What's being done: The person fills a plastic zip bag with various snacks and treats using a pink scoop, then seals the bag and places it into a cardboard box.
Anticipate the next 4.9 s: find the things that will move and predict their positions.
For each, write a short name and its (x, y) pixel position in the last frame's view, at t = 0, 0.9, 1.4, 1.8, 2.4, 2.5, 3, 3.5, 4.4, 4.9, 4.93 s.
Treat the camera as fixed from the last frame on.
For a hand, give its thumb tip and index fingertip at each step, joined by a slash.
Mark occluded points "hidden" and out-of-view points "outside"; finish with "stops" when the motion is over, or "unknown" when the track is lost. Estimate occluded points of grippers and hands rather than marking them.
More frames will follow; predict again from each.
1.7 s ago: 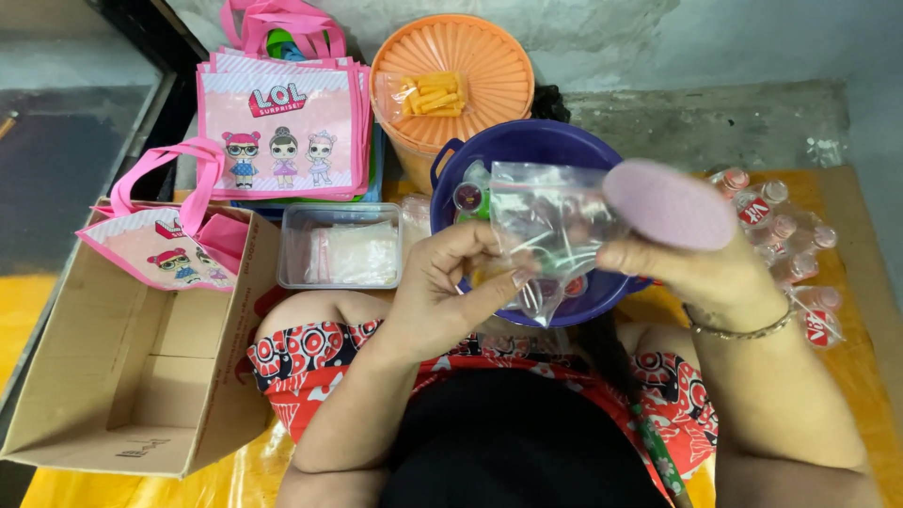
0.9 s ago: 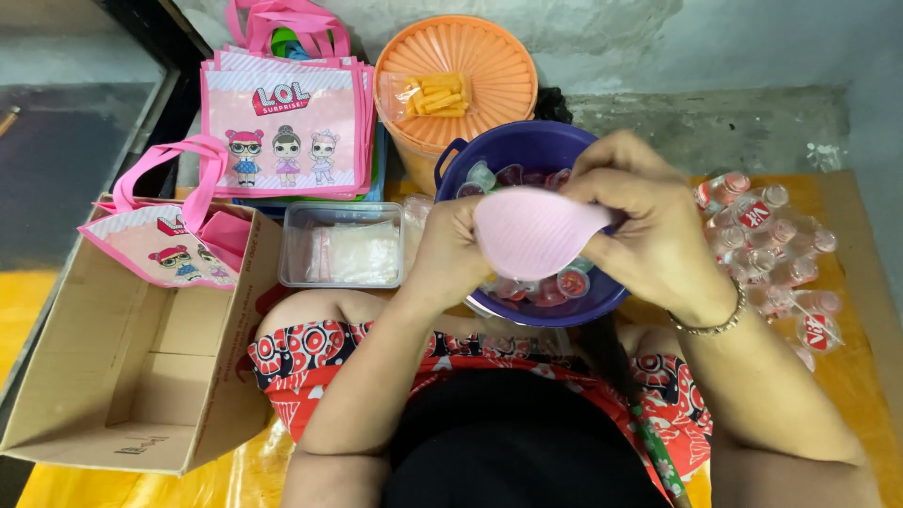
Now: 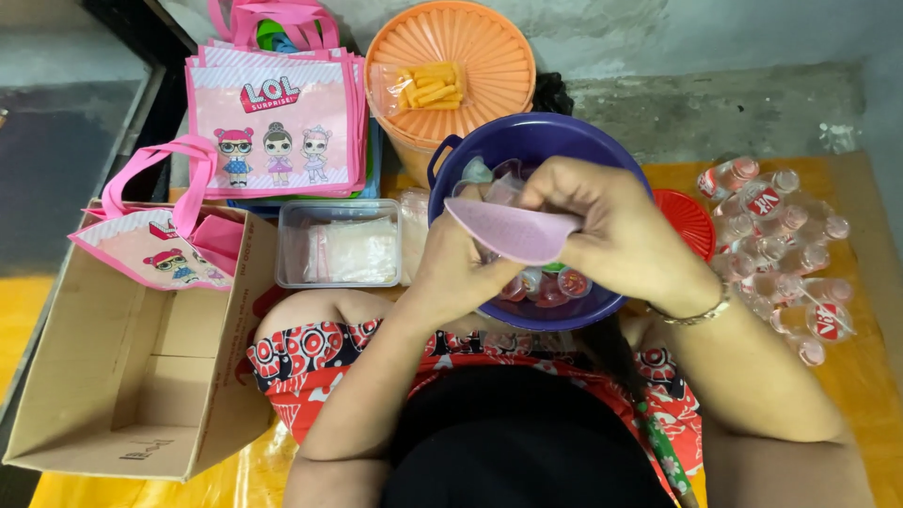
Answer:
clear plastic zip bag: (501, 198) (476, 209) (482, 211) (482, 208) (485, 208) (487, 209) (485, 210) (481, 207) (484, 206) (474, 206) (474, 202)
pink plastic scoop: (514, 231) (559, 190) (558, 173) (558, 166) (590, 199) (583, 208) (555, 232) (558, 203) (549, 200) (542, 211) (542, 207)
green jelly cup: (555, 267) (555, 267) (555, 267) (555, 267) (555, 267) (555, 267) (550, 251) (557, 223) (542, 251) stops
red jelly cup: hidden hidden hidden hidden (567, 218) (559, 232) (522, 254) (512, 282) stops
red jelly cup: hidden hidden hidden hidden hidden hidden hidden (530, 208) (516, 250) stops
left hand: (533, 257)/(510, 214) (513, 235)/(478, 194) (512, 234)/(480, 196) (514, 237)/(481, 197) (513, 240)/(486, 203) (516, 242)/(488, 205) (515, 239)/(483, 198) (515, 231)/(483, 193) (516, 232)/(486, 196) (511, 224)/(482, 190) (510, 224)/(480, 189)
right hand: (511, 243)/(520, 216) (596, 191)/(586, 176) (596, 170)/(587, 167) (593, 158)/(591, 161) (624, 182)/(621, 184) (615, 190)/(610, 188) (578, 221)/(569, 218) (588, 192)/(579, 185) (585, 198)/(582, 188) (575, 205)/(573, 195) (573, 206)/(570, 195)

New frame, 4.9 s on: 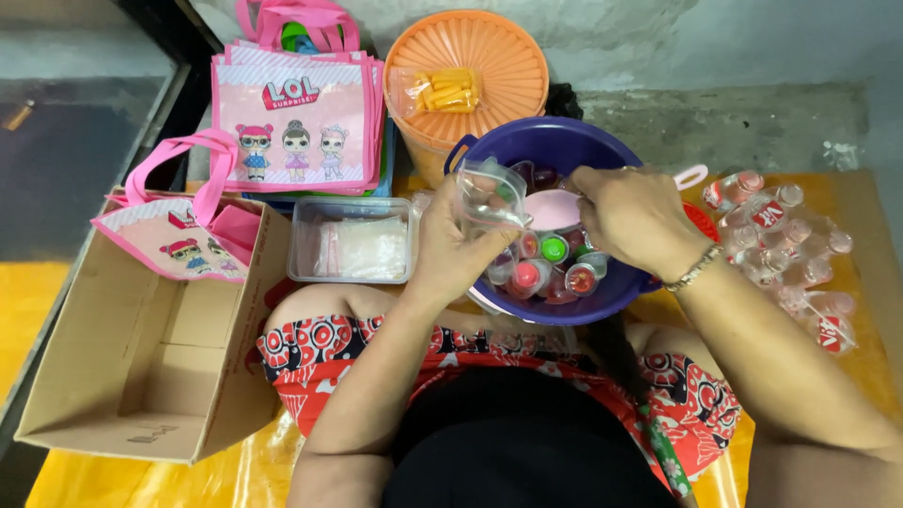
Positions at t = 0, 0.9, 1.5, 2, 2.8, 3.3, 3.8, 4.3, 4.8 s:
clear plastic zip bag: (490, 200) (491, 202) (484, 199) (448, 211) (501, 193) (516, 200) (537, 201) (539, 196) (512, 172)
pink plastic scoop: (553, 210) (554, 208) (567, 218) (555, 209) (569, 236) (581, 236) (652, 172) (589, 169) (536, 106)
green jelly cup: (553, 248) (553, 248) (553, 248) (553, 248) (560, 258) (567, 248) (637, 175) (570, 178) (549, 207)
left hand: (524, 222)/(496, 188) (524, 221)/(495, 190) (515, 208)/(490, 178) (422, 208)/(469, 168) (527, 219)/(502, 181) (536, 236)/(514, 197) (554, 236)/(528, 192) (559, 234)/(523, 197) (549, 189)/(506, 164)
right hand: (584, 210)/(580, 200) (585, 202)/(565, 180) (602, 214)/(577, 193) (589, 212)/(565, 186) (592, 222)/(563, 206) (607, 216)/(570, 214) (689, 161)/(648, 149) (629, 158)/(595, 145) (537, 144)/(560, 60)

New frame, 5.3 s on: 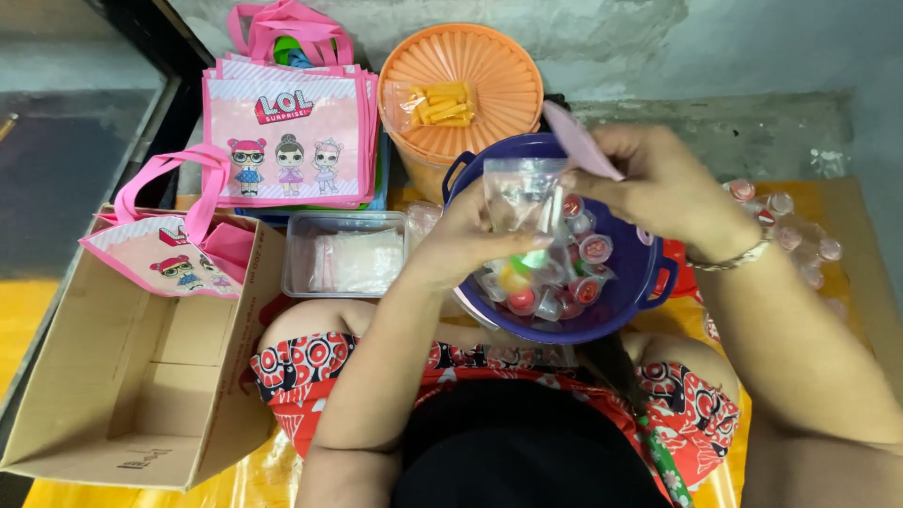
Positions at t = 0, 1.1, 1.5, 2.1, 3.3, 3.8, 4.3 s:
clear plastic zip bag: (522, 214) (574, 228) (567, 231) (570, 251) (551, 251) stops
pink plastic scoop: (578, 141) (665, 169) (645, 188) (650, 209) (631, 219) (634, 207) (636, 220)
green jelly cup: (525, 262) (542, 253) (536, 252) (539, 257) (508, 249) (522, 266) (531, 256)
left hand: (556, 237)/(541, 189) (547, 280)/(562, 231) (553, 278)/(565, 233) (555, 279)/(571, 228) (549, 261)/(550, 235) (540, 292)/(557, 257) (540, 273)/(562, 250)
right hand: (567, 177)/(574, 178) (630, 207)/(630, 188) (615, 221)/(615, 211) (614, 234)/(630, 231) (598, 248)/(611, 243) (602, 225)/(632, 236) (600, 238)/(620, 238)

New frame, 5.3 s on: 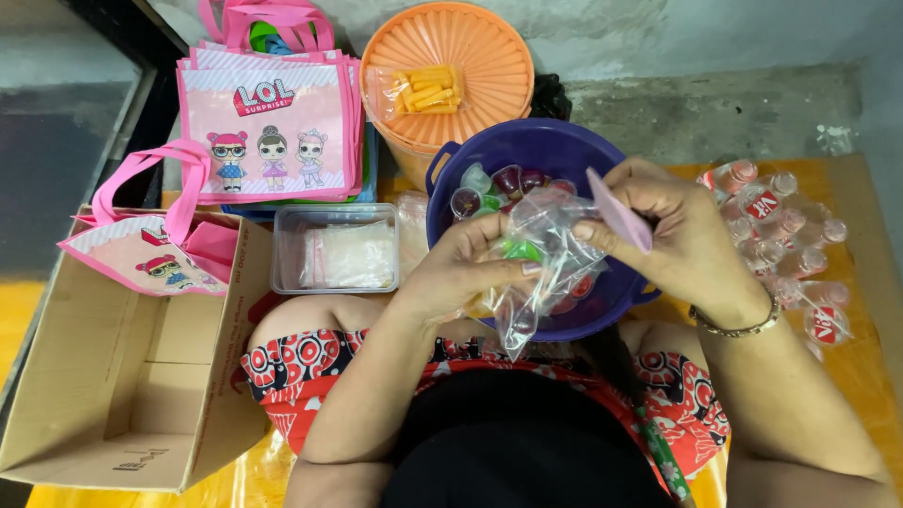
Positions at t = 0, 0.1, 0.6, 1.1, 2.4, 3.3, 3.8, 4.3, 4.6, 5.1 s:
clear plastic zip bag: (540, 264) (531, 254) (455, 228) (454, 234) (477, 212) (471, 204) (485, 202) (498, 196) (505, 199) (507, 193)
pink plastic scoop: (617, 210) (646, 173) (578, 157) (528, 251) (528, 280) (545, 268) (562, 287) (576, 272) (617, 238) (635, 173)
green jelly cup: (521, 251) (507, 243) (445, 237) (443, 255) (468, 246) (460, 238) (469, 241) (479, 235) (482, 230) (483, 227)
red jelly cup: (510, 296) (510, 296) (510, 296) (510, 296) (510, 296) (510, 296) (551, 305) (579, 289) (619, 253) (637, 188)
left hand: (534, 276)/(536, 242) (527, 269)/(527, 232) (451, 216)/(456, 201) (467, 224)/(463, 205) (480, 194)/(483, 187) (476, 185)/(473, 184) (481, 194)/(483, 182) (502, 197)/(496, 182) (520, 198)/(522, 162) (511, 172)/(503, 168)
right hand: (577, 235)/(606, 240) (596, 232)/(605, 199) (585, 161)/(588, 185) (545, 232)/(546, 234) (529, 278)/(539, 266) (569, 274)/(547, 238) (593, 272)/(554, 264) (596, 247)/(566, 242) (644, 210)/(606, 209) (674, 156)/(629, 149)

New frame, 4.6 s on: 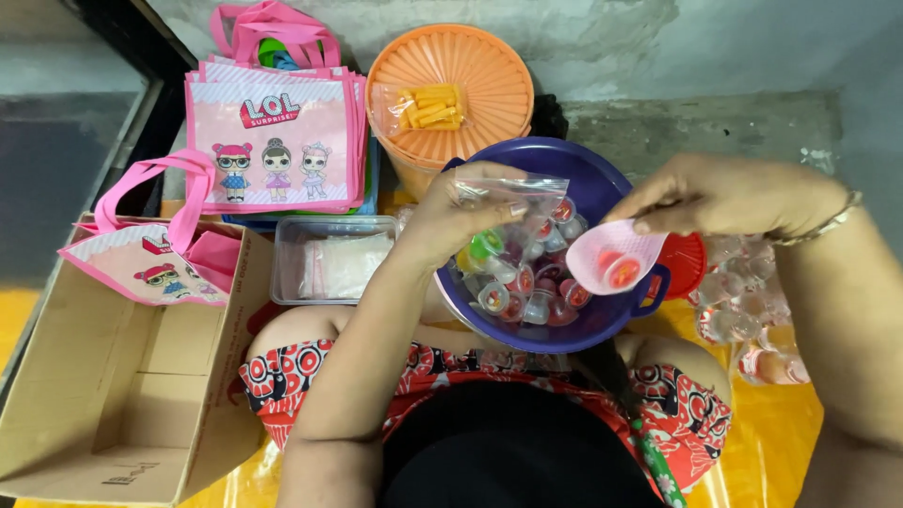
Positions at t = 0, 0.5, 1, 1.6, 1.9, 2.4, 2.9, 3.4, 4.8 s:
clear plastic zip bag: (508, 216) (511, 211) (511, 211) (516, 202) (521, 202) (523, 206) (524, 209) (524, 212) (447, 200)
pink plastic scoop: (615, 255) (632, 194) (623, 184) (618, 175) (575, 133) (533, 135) (536, 143) (571, 117) (598, 222)
red jelly cup: (618, 270) (635, 208) (620, 195) (613, 185) (568, 140) (521, 151) (515, 162) hidden (451, 238)
left hand: (523, 215)/(524, 181) (515, 191)/(507, 186) (509, 180)/(484, 196) (508, 184)/(499, 191) (519, 197)/(516, 192) (511, 191)/(520, 183) (518, 188)/(512, 182) (520, 185)/(512, 191) (486, 262)/(472, 228)
right hand: (640, 229)/(604, 227) (669, 178)/(626, 171) (654, 163)/(622, 161) (648, 156)/(617, 158) (609, 119)/(584, 118) (568, 118)/(544, 118) (572, 130)/(557, 105) (545, 185)/(568, 78) (599, 235)/(608, 210)

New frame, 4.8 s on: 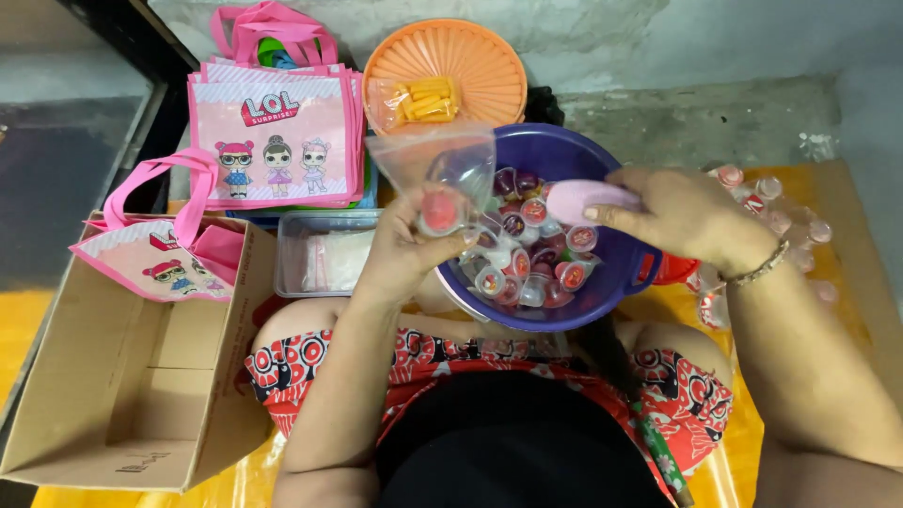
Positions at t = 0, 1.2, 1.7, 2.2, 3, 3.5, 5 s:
clear plastic zip bag: (439, 181) (466, 200) (499, 225) (520, 220) (524, 231) (534, 237) (531, 256)
pink plastic scoop: (590, 202) (569, 216) (560, 228) hidden hidden hidden hidden
green jelly cup: hidden hidden hidden (518, 266) (524, 278) (532, 278) (535, 295)
red jelly cup: (440, 212) (447, 229) (478, 246) (491, 240) (498, 253) (506, 256) (501, 270)
left hand: (478, 241)/(464, 208) (487, 250)/(477, 211) (516, 290)/(502, 219) (518, 268)/(508, 226) (518, 275)/(509, 230) (525, 278)/(526, 245) (529, 297)/(521, 271)
right hand: (590, 214)/(600, 191) (628, 245)/(593, 211) (573, 256)/(574, 217) (543, 265)/(544, 242) (533, 290)/(531, 245) (546, 273)/(545, 242) (541, 313)/(533, 266)

